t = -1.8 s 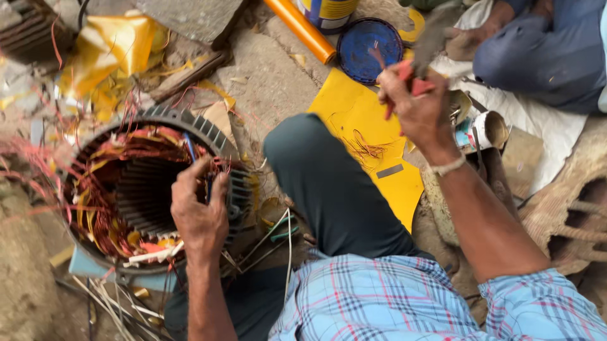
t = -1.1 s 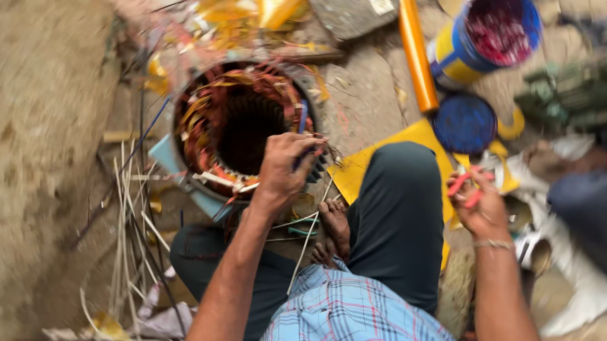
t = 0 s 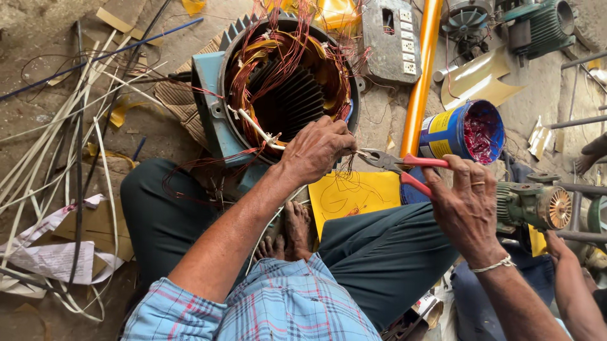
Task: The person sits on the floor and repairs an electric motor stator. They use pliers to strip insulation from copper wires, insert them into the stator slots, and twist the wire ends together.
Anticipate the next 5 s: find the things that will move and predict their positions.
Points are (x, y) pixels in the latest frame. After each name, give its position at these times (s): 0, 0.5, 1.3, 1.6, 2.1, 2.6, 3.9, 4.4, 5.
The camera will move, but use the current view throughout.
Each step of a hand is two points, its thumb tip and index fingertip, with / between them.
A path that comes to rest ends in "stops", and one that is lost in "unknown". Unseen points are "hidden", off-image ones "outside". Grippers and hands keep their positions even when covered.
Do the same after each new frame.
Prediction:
red-handled pliers: (398, 168) (400, 187) (402, 183) (398, 177) (394, 202) (400, 184) (402, 180) (389, 204) (402, 182)
blue-sleeved wire lead: (352, 151) (355, 153) (360, 157) (360, 157) (358, 159) stops
left hand: (349, 155)/(350, 152) (341, 155)/(350, 158) (358, 163)/(358, 158) (358, 162)/(357, 159) (355, 162)/(356, 160) (357, 158)/(360, 160) (360, 158)/(365, 158) (353, 158)/(359, 162) (362, 163)/(363, 162)
right hand: (434, 190)/(425, 164) (411, 214)/(415, 224) (439, 218)/(429, 186) (434, 214)/(425, 184) (416, 235)/(410, 235) (433, 220)/(420, 188) (434, 221)/(424, 188) (408, 243)/(394, 243) (437, 218)/(426, 190)

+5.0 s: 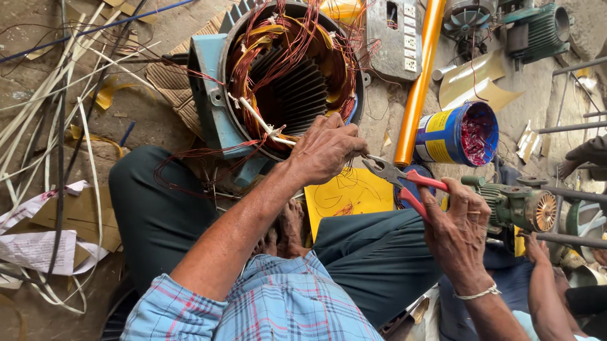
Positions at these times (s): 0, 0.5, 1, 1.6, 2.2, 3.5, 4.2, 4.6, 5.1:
red-handled pliers: (398, 177) (398, 209) (397, 186) (391, 168) (401, 187) (455, 183) (349, 254) (296, 236) (308, 240)
blue-sleeved wire lead: (361, 154) (357, 149) (353, 144) (349, 142) (350, 142) (366, 136) (374, 132) (368, 132) (363, 131)
left hand: (362, 156)/(362, 155) (356, 162)/(358, 161) (369, 133)/(368, 132) (344, 150)/(351, 142) (346, 151)/(356, 142) (350, 110)/(374, 96) (376, 141)/(372, 137) (371, 143)/(367, 138) (368, 143)/(360, 137)
right hand: (430, 213)/(422, 185) (415, 238)/(406, 251) (422, 224)/(416, 196) (426, 201)/(417, 176) (420, 217)/(416, 212) (465, 205)/(474, 210) (346, 258)/(342, 260) (300, 247)/(298, 248) (312, 247)/(310, 250)

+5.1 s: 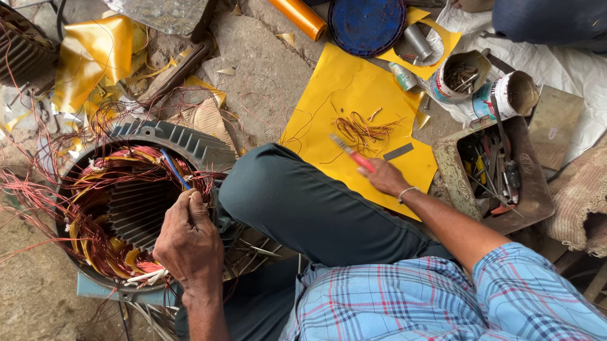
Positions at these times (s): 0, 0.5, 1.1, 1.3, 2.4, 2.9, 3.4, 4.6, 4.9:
red-handled pliers: (356, 156) (265, 160) stops
small flat grey blade: (398, 152) (398, 152) (383, 151) (377, 150) (242, 81) (103, 146) hidden hidden (65, 235)
blue-sleeved wire lead: (184, 184) (181, 183) (166, 189) (155, 188) (152, 199) (174, 211) stops
thin copper wire strands: hidden hidden hidden hidden hidden (92, 196) (133, 176) (114, 184) (110, 190)
left hand: (193, 194)/(190, 192) (192, 194)/(187, 192) (181, 205)/(186, 195) (175, 196)/(174, 194) (173, 205)/(158, 193) (131, 195)/(118, 183) (136, 179)/(139, 174) (117, 200)/(109, 188) (113, 203)/(105, 190)
right hand: (358, 168)/(364, 164) (307, 175)/(299, 159) (371, 132)/(371, 123) (364, 134)/(367, 120) (273, 44)/(294, 36) (176, 108)/(185, 93) (178, 163)/(129, 140) (128, 173)/(115, 174) (125, 183)/(107, 184)

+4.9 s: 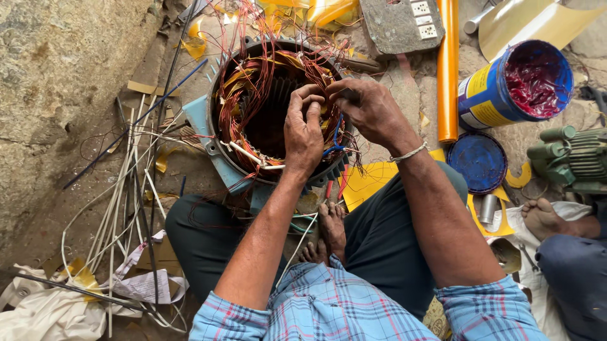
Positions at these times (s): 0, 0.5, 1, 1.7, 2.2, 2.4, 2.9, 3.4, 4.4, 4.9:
small flat grey blade: (345, 95) (344, 95) (351, 89) (351, 89) (360, 81) (360, 81) (359, 79) (356, 81) (366, 76) (362, 78)
thin copper wire strands: (324, 94) (327, 97) (332, 97) (332, 95) (334, 99) (334, 98) (335, 95) (337, 95) (341, 90) (338, 89)
left hand: (316, 100)/(318, 89) (317, 101)/(318, 88) (323, 103)/(322, 90) (334, 106)/(330, 97) (316, 96)/(321, 107) (314, 96)/(321, 106) (321, 98)/(327, 100) (337, 104)/(341, 100) (324, 98)/(329, 94) (331, 101)/(333, 95)
right hand: (338, 102)/(329, 90) (332, 105)/(328, 92) (337, 95)/(335, 87) (336, 94)/(335, 90) (345, 84)/(343, 81) (345, 84)/(343, 76) (342, 84)/(347, 76) (338, 86)/(337, 81) (348, 74)/(349, 78) (340, 84)/(344, 77)

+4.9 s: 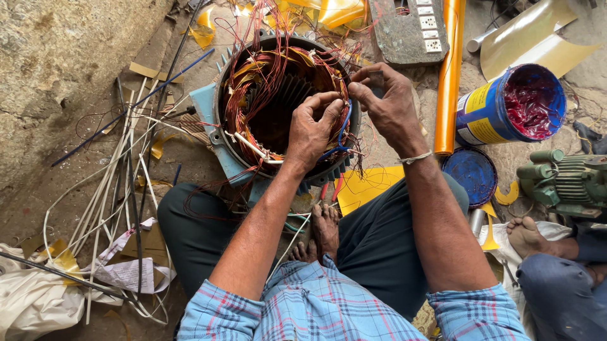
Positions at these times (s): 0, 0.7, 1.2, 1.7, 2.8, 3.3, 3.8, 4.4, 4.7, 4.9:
small flat grey blade: (374, 85) (368, 96) (404, 91) (405, 96) (405, 95) (391, 102) (392, 102) (384, 104) stops
thin copper wire strands: (348, 93) (340, 97) (358, 113) (362, 118) (366, 117) (359, 115) stops
left hand: (341, 104)/(342, 99) (340, 101)/(340, 101) (319, 91)/(322, 97) (329, 94)/(326, 98) (311, 103)/(314, 93) (314, 102)/(321, 91) (313, 100)/(314, 99) (307, 117)/(318, 113) (277, 116)/(298, 102) (259, 115)/(284, 101)
right hand: (352, 88)/(356, 82) (343, 99)/(348, 95) (387, 79)/(383, 86) (388, 89)/(388, 96) (389, 90)/(390, 94) (370, 101)/(370, 101) (373, 99)/(371, 107) (360, 101)/(360, 103) stops

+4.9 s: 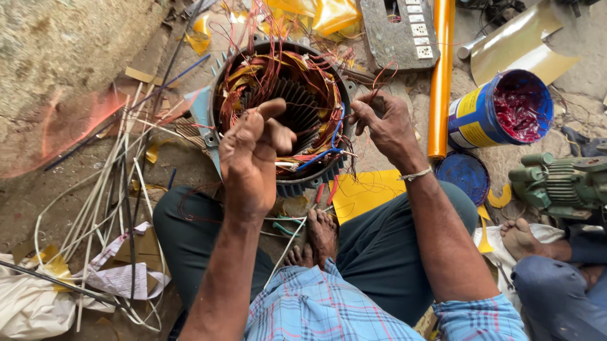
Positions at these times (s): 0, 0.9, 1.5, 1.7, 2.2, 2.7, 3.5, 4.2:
thin copper wire strands: (353, 114) (375, 107) (375, 107) (375, 107) (375, 107) (375, 107) (373, 115) (353, 116)
left hand: (254, 116)/(278, 103) (268, 120)/(270, 82) (290, 125)/(298, 112) (325, 135)/(326, 120) (330, 133)/(329, 127) (328, 126)/(327, 118) (328, 130)/(336, 121) (325, 111)/(327, 124)
right hand: (355, 104)/(354, 106) (297, 151)/(290, 129) (348, 175)/(346, 165) (388, 139)/(384, 136) (363, 153)/(347, 141) (357, 146)/(364, 144) (350, 137)/(353, 141) (347, 140)/(353, 140)

